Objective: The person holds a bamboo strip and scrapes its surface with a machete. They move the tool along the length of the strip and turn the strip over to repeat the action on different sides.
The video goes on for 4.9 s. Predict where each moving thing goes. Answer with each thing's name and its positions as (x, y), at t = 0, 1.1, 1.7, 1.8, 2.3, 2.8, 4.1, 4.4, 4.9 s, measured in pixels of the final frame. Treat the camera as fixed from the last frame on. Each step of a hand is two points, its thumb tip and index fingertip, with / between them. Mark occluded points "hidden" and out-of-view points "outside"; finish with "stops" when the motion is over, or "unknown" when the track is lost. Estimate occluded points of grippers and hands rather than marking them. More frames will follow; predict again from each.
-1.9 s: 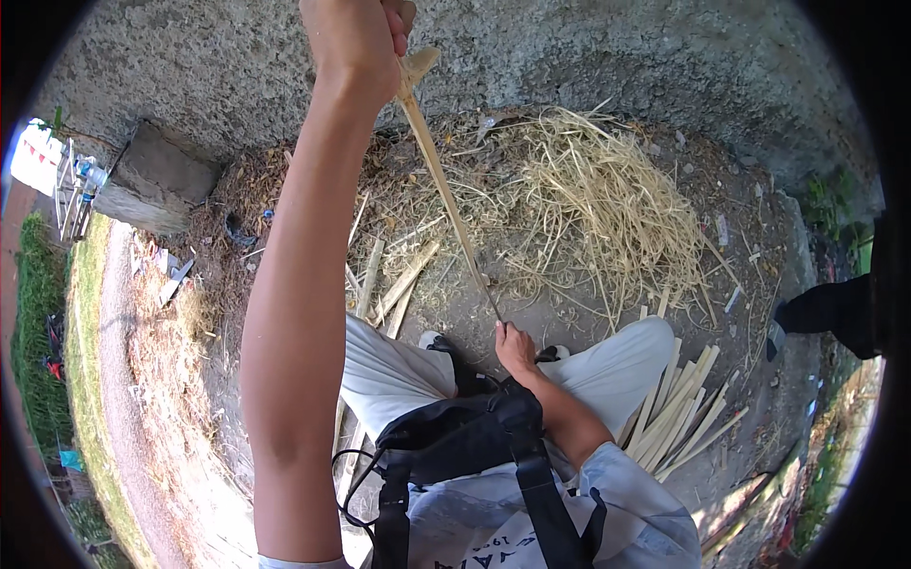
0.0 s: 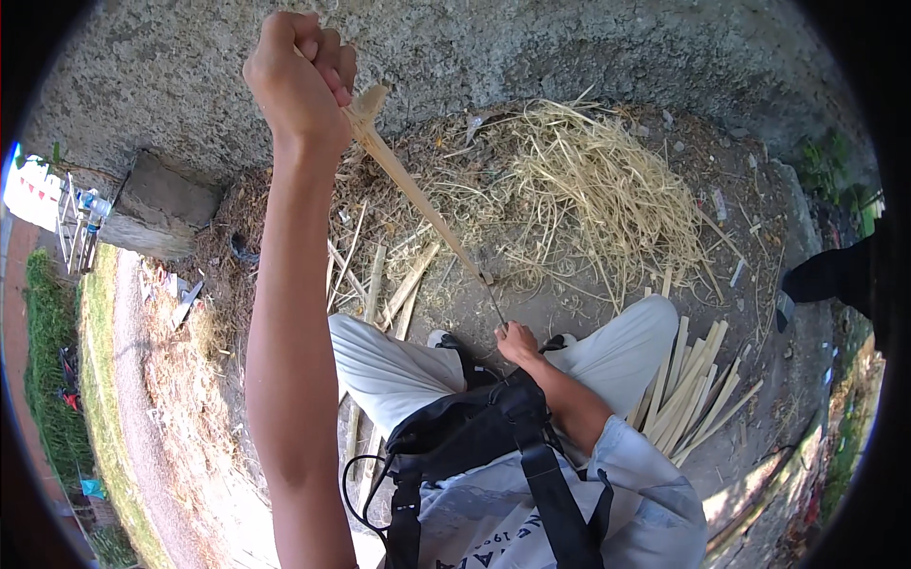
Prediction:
long bamboo strip with a node: hidden (438, 194) (433, 197) (431, 198) (431, 216) (441, 255) (423, 238) (455, 245) (417, 233)
machete: (494, 303) (499, 302) (506, 285) (499, 286) (498, 297) (498, 301) (499, 304) (497, 293) (499, 287)
right hand: (496, 325)/(507, 326) (509, 326)/(515, 328) (502, 302)/(511, 313) (498, 305)/(508, 318) (495, 319)/(506, 333) (496, 317)/(504, 330) (499, 327)/(510, 335) (497, 312)/(500, 328) (500, 301)/(510, 311)

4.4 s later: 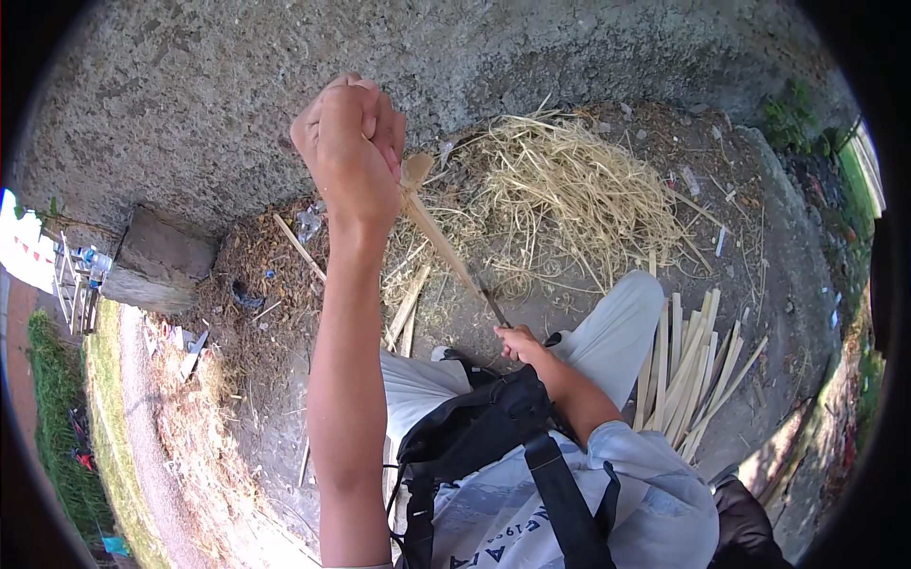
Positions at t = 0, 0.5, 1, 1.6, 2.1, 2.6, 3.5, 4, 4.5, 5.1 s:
long bamboo strip with a node: (428, 226) (400, 226) (405, 193) (404, 178) (398, 180) (385, 190) (397, 168) (390, 160) (404, 148) (394, 159)
left hand: (360, 77)/(360, 126) (314, 89)/(322, 133) (317, 45)/(321, 73) (319, 27)/(317, 53) (314, 30)/(308, 58) (288, 50)/(285, 75) (301, 34)/(296, 60) (293, 36)/(290, 63) (330, 15)/(325, 42) (304, 39)/(298, 68)
right hand: (495, 321)/(500, 336) (496, 309)/(506, 317) (507, 334)/(517, 334) (507, 338)/(518, 341) (503, 331)/(516, 339) (498, 315)/(504, 322) (503, 328)/(515, 334) (501, 313)/(511, 320) (493, 320)/(502, 326) (495, 317)/(502, 327)

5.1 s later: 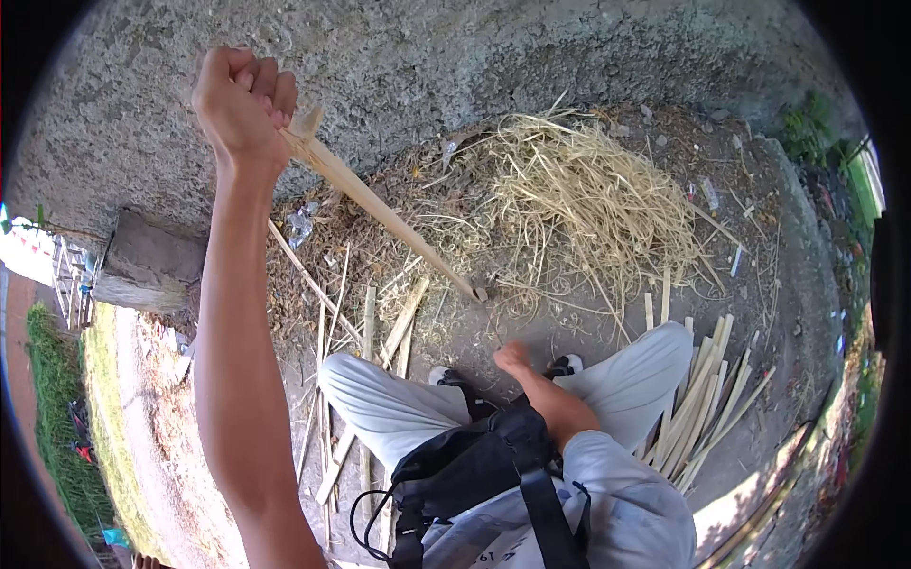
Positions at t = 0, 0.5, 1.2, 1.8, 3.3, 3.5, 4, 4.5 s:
long bamboo strip with a node: (367, 199) (382, 194) (375, 209) (371, 215) (369, 239) (367, 241) (373, 260) (371, 298)
machete: (492, 327) (481, 296) (489, 320) (496, 332) (497, 281) (495, 325) (504, 293) (556, 287)
left hand: (238, 45)/(231, 87) (240, 32)/(259, 60) (224, 51)/(239, 75) (201, 71)/(218, 94) (188, 93)/(208, 119) (187, 98)/(206, 124) (182, 116)/(202, 148) (178, 143)/(207, 190)
right hand: (493, 335)/(500, 346) (486, 326)/(495, 338) (488, 343)/(496, 356) (496, 347)/(499, 356) (495, 315)/(498, 321) (504, 350)/(505, 355) (502, 330)/(509, 341) (544, 329)/(547, 336)

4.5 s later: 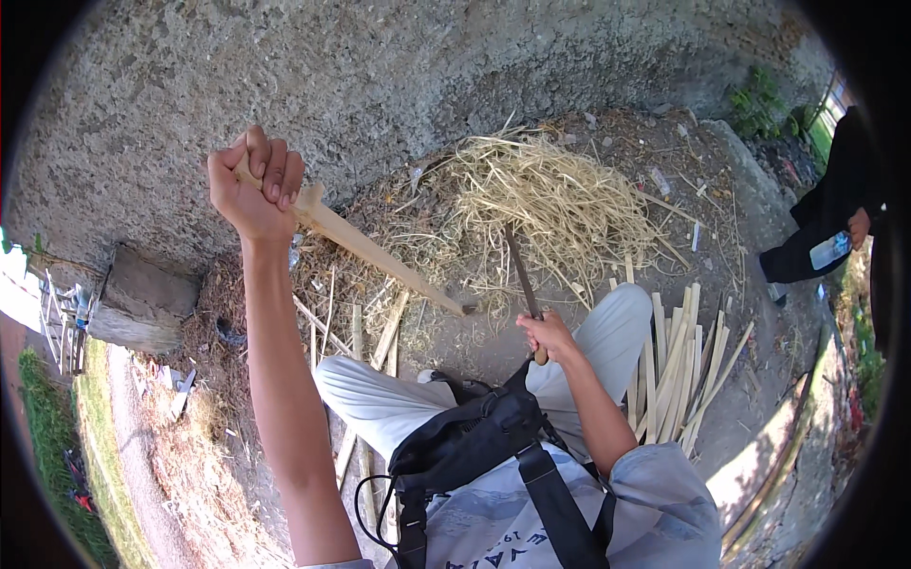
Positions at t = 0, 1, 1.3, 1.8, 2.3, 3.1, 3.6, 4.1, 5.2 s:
long bamboo strip with a node: (362, 246) (369, 257) (380, 258) (374, 266) (363, 276) (335, 280) (323, 278) (328, 269) (373, 248)
machete: (522, 276) (508, 290) (505, 304) (510, 304) (522, 300) (412, 284) (424, 286) (391, 269) (417, 253)
left hand: (234, 136)/(251, 169) (270, 123)/(304, 141) (288, 119)/(311, 155) (266, 129)/(313, 161) (259, 121)/(293, 156) (188, 199)/(235, 216) (185, 209)/(225, 230) (200, 197)/(247, 217) (269, 133)/(332, 158)
right hand: (517, 314)/(520, 321) (498, 323)/(501, 332) (501, 328)/(507, 338) (505, 326)/(510, 335) (515, 324)/(519, 334) (453, 308)/(443, 333) (455, 308)/(449, 335) (431, 300)/(439, 329) (449, 282)/(454, 312)

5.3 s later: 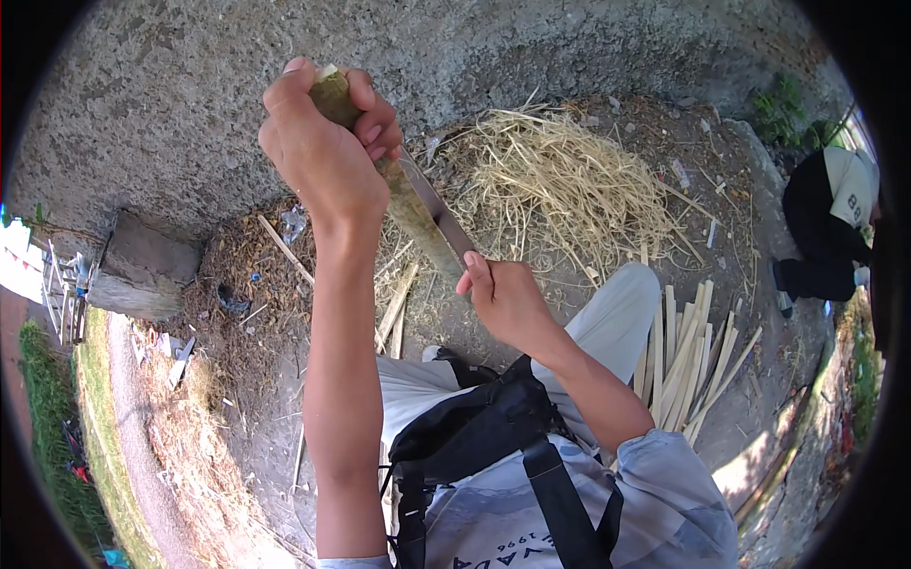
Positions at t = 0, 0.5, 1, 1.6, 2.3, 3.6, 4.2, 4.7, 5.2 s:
long bamboo strip with a node: (404, 203) (423, 209) (414, 210) (375, 210) (392, 200) (397, 201) (408, 186) (389, 192) (384, 193)
machete: (441, 215) (452, 219) (446, 218) (412, 216) (416, 213) (428, 227) (440, 226) (444, 252) (446, 261)
left hand: (294, 64)/(361, 99) (313, 63)/(383, 103) (300, 73)/(373, 111) (253, 94)/(317, 115) (258, 83)/(325, 105) (274, 71)/(335, 101) (287, 53)/(351, 82) (264, 71)/(314, 99) (253, 74)/(306, 101)
right hand: (468, 254)/(470, 288) (475, 251)/(479, 290) (473, 261)/(476, 297) (457, 267)/(468, 300) (461, 268)/(471, 301) (464, 267)/(480, 299) (468, 275)/(479, 302) (467, 285)/(479, 303) (466, 289)/(478, 304)

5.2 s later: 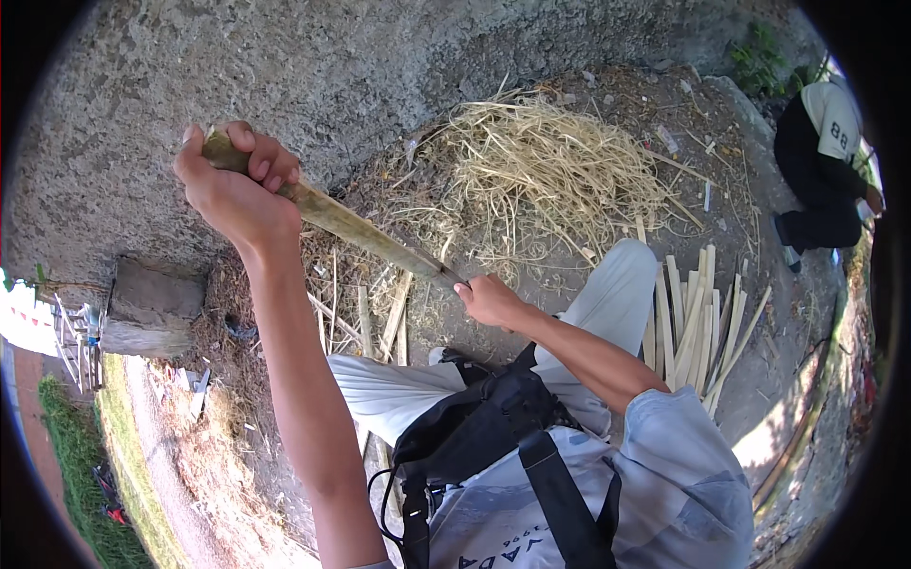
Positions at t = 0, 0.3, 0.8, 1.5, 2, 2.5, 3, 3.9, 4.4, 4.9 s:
long bamboo strip with a node: (335, 216) (328, 224) (325, 232) (322, 240) (313, 244) (311, 235) (323, 224) (326, 218) (307, 217) (324, 191)
machete: (434, 262) (436, 260) (448, 275) (459, 292) (459, 291) (458, 288) (458, 285) (480, 302) (476, 301) (464, 291)
left hand: (189, 129)/(242, 143) (177, 143)/(228, 151) (167, 159)/(214, 163) (151, 179)/(196, 179) (155, 187)/(196, 183) (170, 166)/(220, 165) (181, 148)/(235, 150) (178, 148)/(226, 148) (161, 156)/(204, 148) (178, 90)/(233, 117)
right hand: (457, 287)/(472, 300) (458, 286)/(463, 303) (461, 288)/(472, 304) (467, 306)/(478, 317) (474, 307)/(488, 318) (477, 309)/(491, 318) (474, 310)/(484, 320) (492, 323)/(504, 326) (482, 317)/(495, 321) (475, 310)/(483, 312)

